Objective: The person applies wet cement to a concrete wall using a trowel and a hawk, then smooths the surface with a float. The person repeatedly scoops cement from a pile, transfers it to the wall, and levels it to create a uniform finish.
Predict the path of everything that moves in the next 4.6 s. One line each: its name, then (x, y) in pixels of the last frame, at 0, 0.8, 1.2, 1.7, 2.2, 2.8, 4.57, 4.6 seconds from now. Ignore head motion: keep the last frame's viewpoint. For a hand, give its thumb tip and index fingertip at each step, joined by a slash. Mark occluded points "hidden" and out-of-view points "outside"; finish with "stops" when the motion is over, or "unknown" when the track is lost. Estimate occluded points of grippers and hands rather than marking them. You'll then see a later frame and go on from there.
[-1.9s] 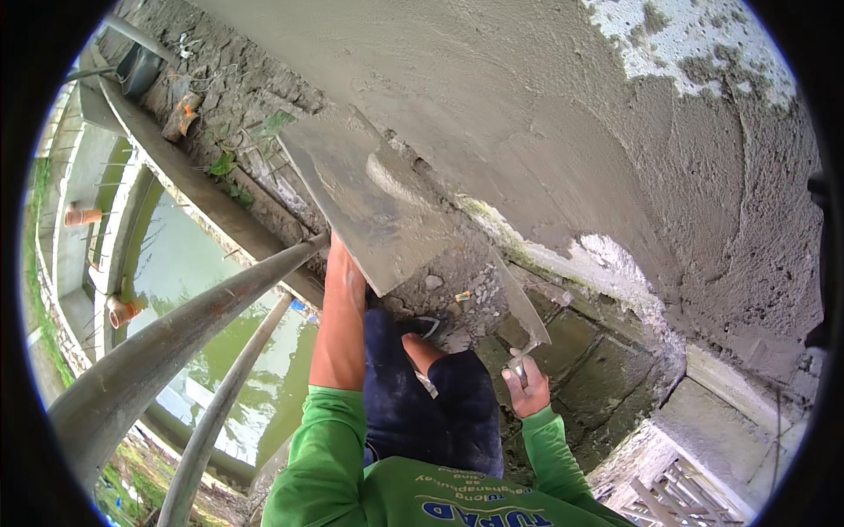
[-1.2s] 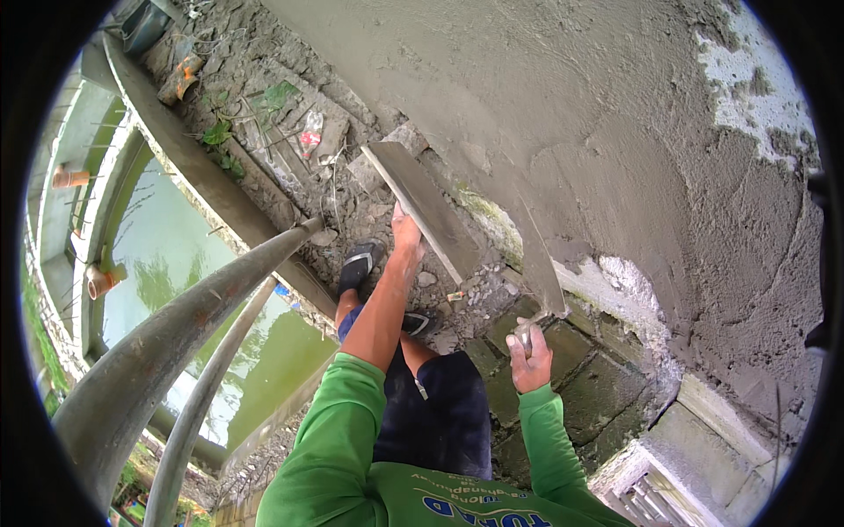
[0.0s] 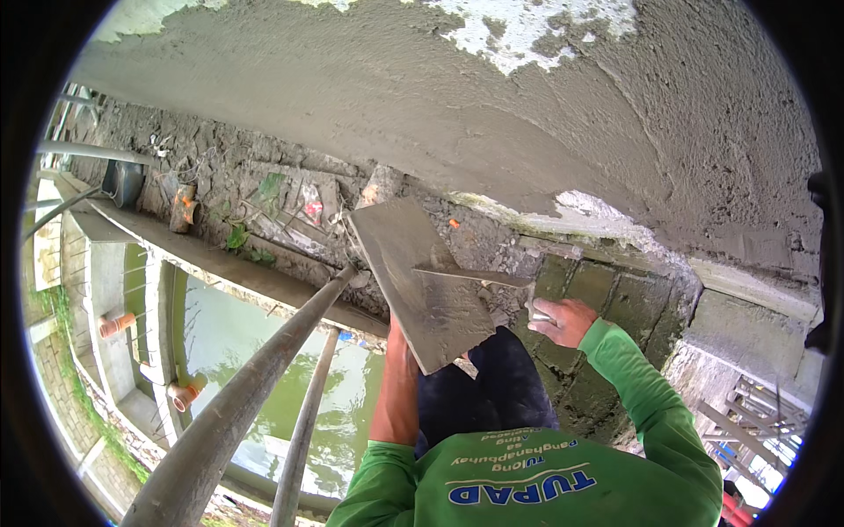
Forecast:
rectangular wooden plastering float: (419, 282) (381, 137) (285, 178) (467, 273) (515, 292) (547, 298) (467, 317) (457, 318)
pointed steel trowel: (477, 277) (549, 345) (537, 351) (510, 403) (572, 508) (616, 486) (621, 374) (619, 369)
left hand: (404, 285)/(411, 276) (379, 148)/(374, 138) (297, 184)/(297, 169) (464, 278)/(465, 266) (509, 279)/(512, 274) (549, 293)/(550, 296) (464, 295)/(477, 290) (453, 295)/(467, 288)
right hand: (532, 324)/(533, 303) (531, 400)/(539, 393) (513, 387)/(526, 383) (475, 425)/(484, 427) (540, 504)/(534, 505) (609, 482)/(607, 480) (562, 420)/(572, 413) (562, 416)/(571, 410)

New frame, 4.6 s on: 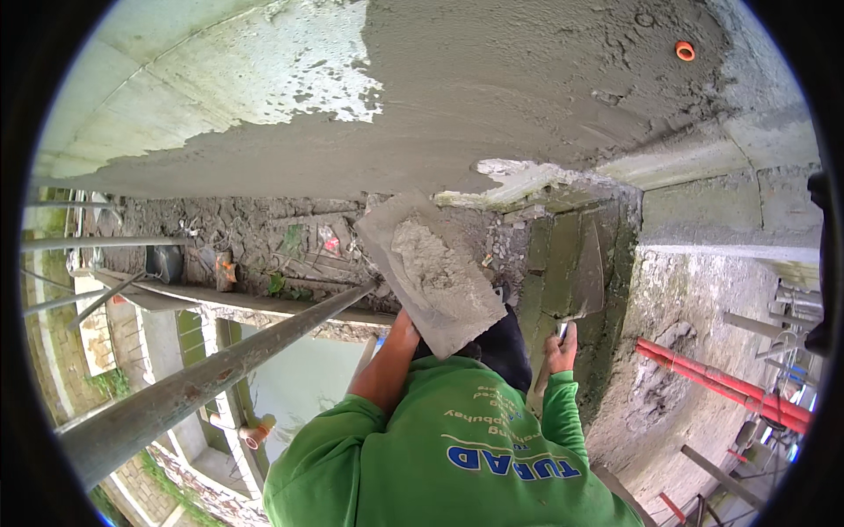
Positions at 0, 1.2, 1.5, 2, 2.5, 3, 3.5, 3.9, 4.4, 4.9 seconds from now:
rectangular wooden plastering float: (430, 274) (353, 267) (350, 260) (383, 242) (394, 212) (385, 193) (337, 197) (334, 241) (347, 193) (424, 150)
pointed steel trowel: (587, 279) (511, 254) (506, 249) (495, 287) (504, 281) (487, 275) (482, 277) (478, 279) (479, 280) (485, 269)
left hand: (420, 258)/(431, 252) (345, 269)/(354, 260) (340, 261)/(348, 252) (374, 234)/(380, 228) (388, 211)/(391, 206) (386, 185)/(376, 184) (335, 189)/(327, 184) (339, 223)/(333, 220) (347, 186)/(340, 183) (437, 159)/(415, 151)
right hand: (550, 335)/(557, 327) (512, 303)/(518, 292) (506, 300)/(511, 289) (517, 322)/(519, 309) (525, 318)/(529, 309) (515, 310)/(513, 298) (509, 311)/(508, 298) (506, 312)/(506, 299) (504, 314)/(505, 300) (520, 308)/(518, 294)

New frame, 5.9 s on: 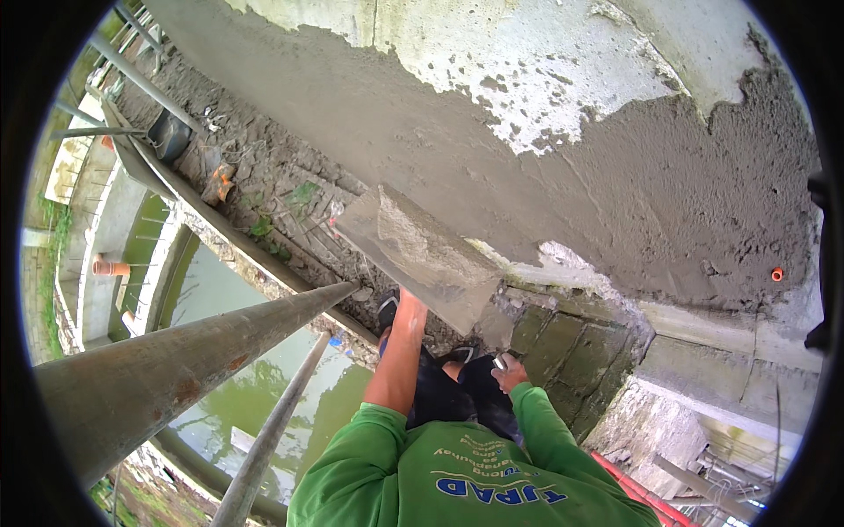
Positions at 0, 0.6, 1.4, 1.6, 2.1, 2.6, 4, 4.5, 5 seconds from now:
rectangular wooden plastering float: (417, 258) (428, 165) (361, 217) (371, 213) (406, 191) (474, 221) (393, 181) (512, 238) (367, 194)
pointed steel trowel: (494, 327) (500, 350) (483, 337) (478, 335) (479, 336) (504, 322) (527, 311) (524, 338) (479, 340)
left hand: (420, 249)/(424, 240) (413, 165)/(413, 157) (351, 213)/(360, 209) (360, 206)/(369, 204) (406, 196)/(398, 185) (469, 239)/(461, 225) (396, 185)/(386, 176) (502, 254)/(495, 238) (366, 186)/(361, 182)
right hand: (492, 371)/(498, 358) (493, 391)/(499, 385) (484, 379)/(488, 378) (484, 375)/(487, 373) (485, 372)/(486, 371) (506, 360)/(509, 357) (522, 361)/(526, 349) (518, 375)/(520, 373) (489, 379)/(489, 377)

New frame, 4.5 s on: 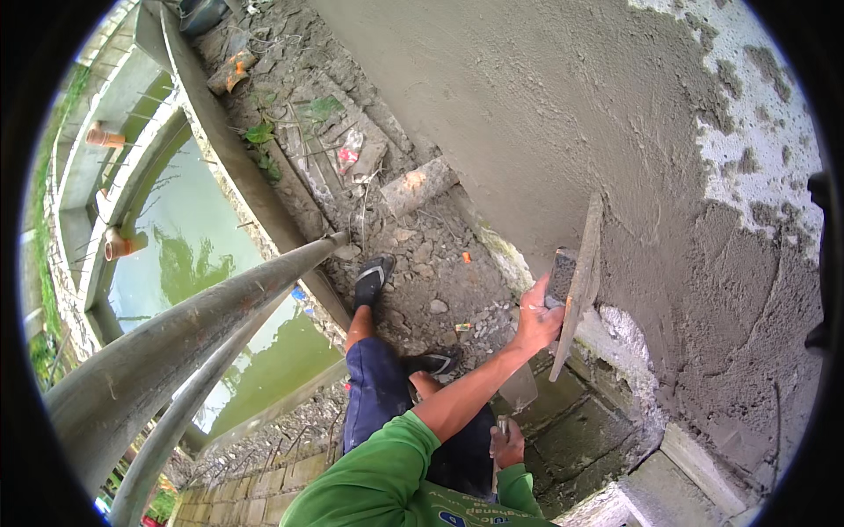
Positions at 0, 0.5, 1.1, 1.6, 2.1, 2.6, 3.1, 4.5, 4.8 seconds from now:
rectangular wooden plastering float: (578, 283) (400, 132) (569, 205) (512, 355) (419, 331) (442, 365) (480, 230) (428, 341) (454, 368)
pointed steel trowel: (518, 389) (467, 372) (479, 387) (498, 457) (525, 416) (560, 348) (520, 438) (558, 404) (562, 336)
left hand: (554, 299)/(554, 272) (403, 122)/(400, 114) (539, 230)/(537, 203) (504, 352)/(509, 335) (408, 319)/(425, 306) (433, 347)/(444, 336) (483, 226)/(466, 216) (376, 327)/(437, 297) (436, 352)/(463, 343)
right hand: (493, 430)/(497, 426) (460, 426)/(460, 422) (462, 428)/(463, 422) (499, 426)/(500, 414) (514, 481)/(528, 460) (544, 377)/(558, 356) (478, 484)/(493, 474) (540, 494)/(562, 465) (566, 440)/(582, 401)

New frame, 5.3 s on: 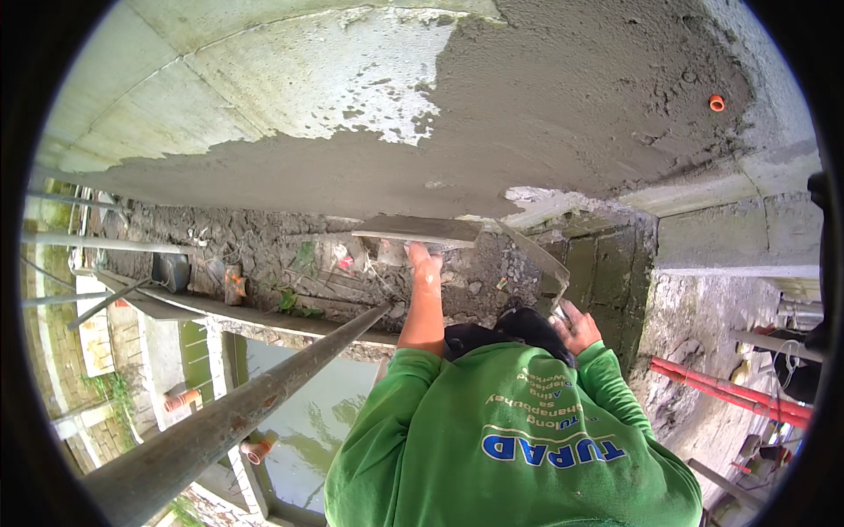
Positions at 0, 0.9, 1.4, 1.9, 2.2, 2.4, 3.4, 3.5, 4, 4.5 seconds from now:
rectangular wooden plastering float: (415, 233) (318, 221) (397, 202) (255, 167) (344, 263) (388, 292) (470, 175) (500, 185) (411, 255) (371, 275)
pointed steel trowel: (535, 256) (545, 285) (571, 332) (549, 272) (509, 269) (473, 282) (609, 270) (621, 270) (551, 240) hidden
left hand: (411, 231)/(407, 230) (308, 217)/(316, 209) (409, 204)/(403, 198) (249, 176)/(254, 159) (319, 264)/(330, 242) (372, 315)/(380, 291) (476, 195)/(455, 180) (503, 210)/(488, 188) (410, 260)/(390, 249) (362, 281)/(364, 274)
right hand: (552, 320)/(560, 301) (541, 341)/(550, 330) (553, 389)/(565, 381) (543, 335)/(549, 327) (539, 321)/(541, 301) (550, 308)/(537, 285) (590, 333)/(596, 323) (599, 334)/(604, 324) (553, 310)/(557, 297) (498, 320)/(502, 304)

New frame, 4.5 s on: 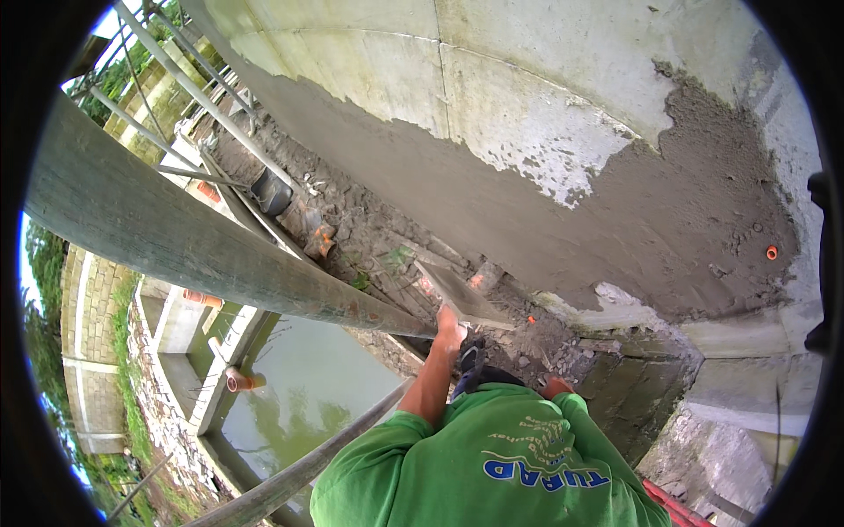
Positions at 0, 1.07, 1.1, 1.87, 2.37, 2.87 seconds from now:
rectangular wooden plastering float: (462, 295) (477, 328) (476, 331) (470, 317) (502, 305) (535, 311)
pointed steel trowel: hidden (551, 375) (550, 377) (557, 387) (596, 484) outside
left hand: (452, 296)/(456, 292) (464, 319)/(467, 317) (463, 321)/(466, 319) (455, 302)/(462, 301) (496, 293)/(501, 297) (533, 301)/(536, 300)
right hand: (537, 390)/(546, 380) (537, 404)/(546, 402) (537, 405)/(546, 402) (534, 400)/(546, 398) (543, 496)/(544, 502) outside

